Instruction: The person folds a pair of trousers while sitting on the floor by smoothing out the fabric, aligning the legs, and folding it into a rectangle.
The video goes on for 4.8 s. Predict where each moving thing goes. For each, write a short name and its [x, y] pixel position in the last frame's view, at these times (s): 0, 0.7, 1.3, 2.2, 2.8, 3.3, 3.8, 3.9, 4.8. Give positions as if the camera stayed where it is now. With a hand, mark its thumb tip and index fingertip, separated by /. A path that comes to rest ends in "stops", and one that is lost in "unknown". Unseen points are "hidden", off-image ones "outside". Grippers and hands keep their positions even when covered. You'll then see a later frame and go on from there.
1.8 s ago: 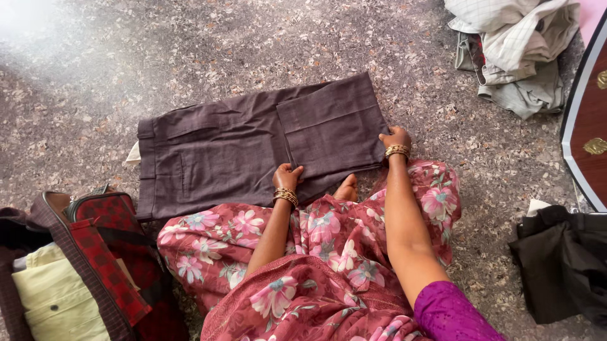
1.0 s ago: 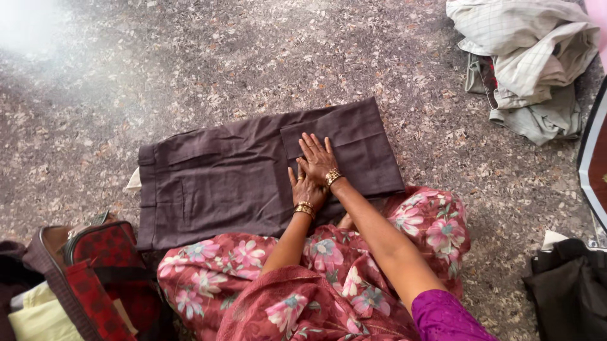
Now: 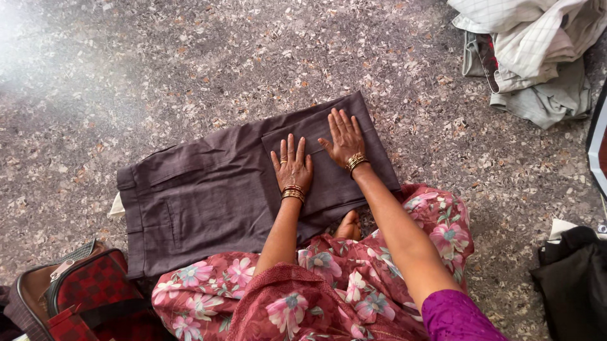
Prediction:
dark brown trousers: [256, 188] [252, 194] [252, 180] [217, 190] [214, 187] [221, 185] [228, 183] [227, 182] [227, 177]
left hand: [308, 156]/[301, 137] [305, 160]/[297, 141] [304, 179]/[288, 161] [302, 176]/[296, 158] [236, 186]/[239, 174] [247, 186]/[232, 173] [275, 190]/[270, 170] [275, 189]/[268, 168] [270, 191]/[257, 174]
right hand: [320, 140]/[332, 113] [348, 160]/[373, 144] [368, 152]/[392, 137] [265, 169]/[272, 154] [270, 173]/[271, 156] [302, 184]/[312, 166] [229, 168]/[231, 145] [229, 165]/[232, 141] [292, 172]/[312, 153]

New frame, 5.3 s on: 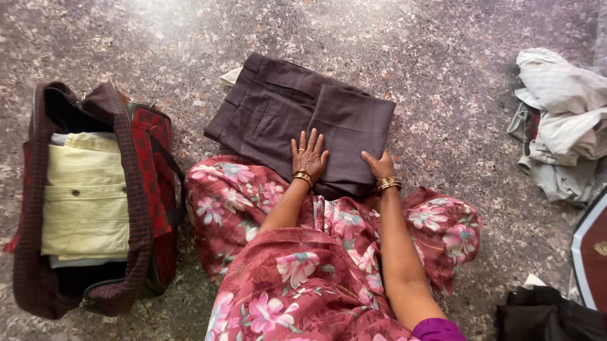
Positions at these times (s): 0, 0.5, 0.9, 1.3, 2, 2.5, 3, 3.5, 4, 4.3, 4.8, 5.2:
dark brown trousers: [302, 121] [330, 128] [316, 124] [307, 115] [306, 131] [339, 147] [341, 128] [336, 132] [334, 130] [335, 134] [334, 141] [339, 140]
left hand: [327, 152]/[321, 134] [340, 162]/[338, 145] [269, 130]/[247, 113] [265, 130]/[255, 127] [268, 138]/[257, 134] [310, 166]/[290, 155] [331, 151]/[328, 131] [333, 143]/[329, 123] [332, 144]/[328, 125] [332, 146]/[325, 125] [332, 151]/[329, 131] [316, 157]/[318, 154]
right hand: [362, 154]/[372, 147] [376, 133]/[387, 125] [331, 111]/[343, 103] [280, 103]/[295, 97] [322, 142]/[345, 138] [369, 153]/[382, 141] [338, 150]/[347, 133] [337, 118]/[346, 104] [317, 98]/[326, 81] [296, 102]/[298, 87] [364, 109]/[376, 98] [362, 165]/[365, 156]

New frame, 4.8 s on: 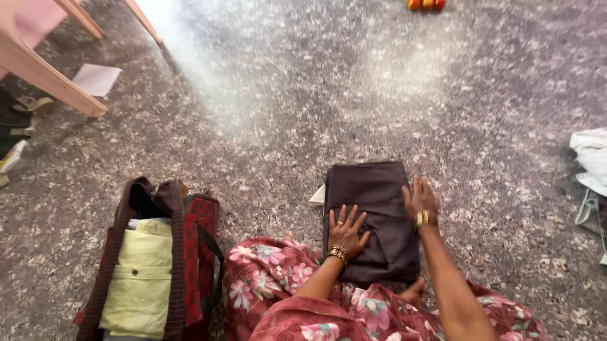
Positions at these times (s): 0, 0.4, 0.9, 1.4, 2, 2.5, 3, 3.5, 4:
dark brown trousers: [371, 221] [376, 221] [378, 215] [375, 219] [374, 214] [385, 215] [384, 216] [386, 217] [380, 212]
left hand: [369, 232]/[364, 211] [353, 238]/[354, 235] [353, 257]/[351, 242] [347, 260]/[346, 254] [343, 245]/[334, 236] [350, 235]/[342, 215] [348, 250]/[348, 245] [346, 250]/[344, 245] [356, 253]/[353, 254]
right hand: [401, 188]/[414, 175] [403, 249]/[406, 238] [408, 267]/[412, 255] [405, 273]/[394, 252] [406, 258]/[403, 243] [415, 253]/[428, 241] [390, 261]/[390, 254] [391, 264]/[392, 261] [391, 253]/[396, 253]

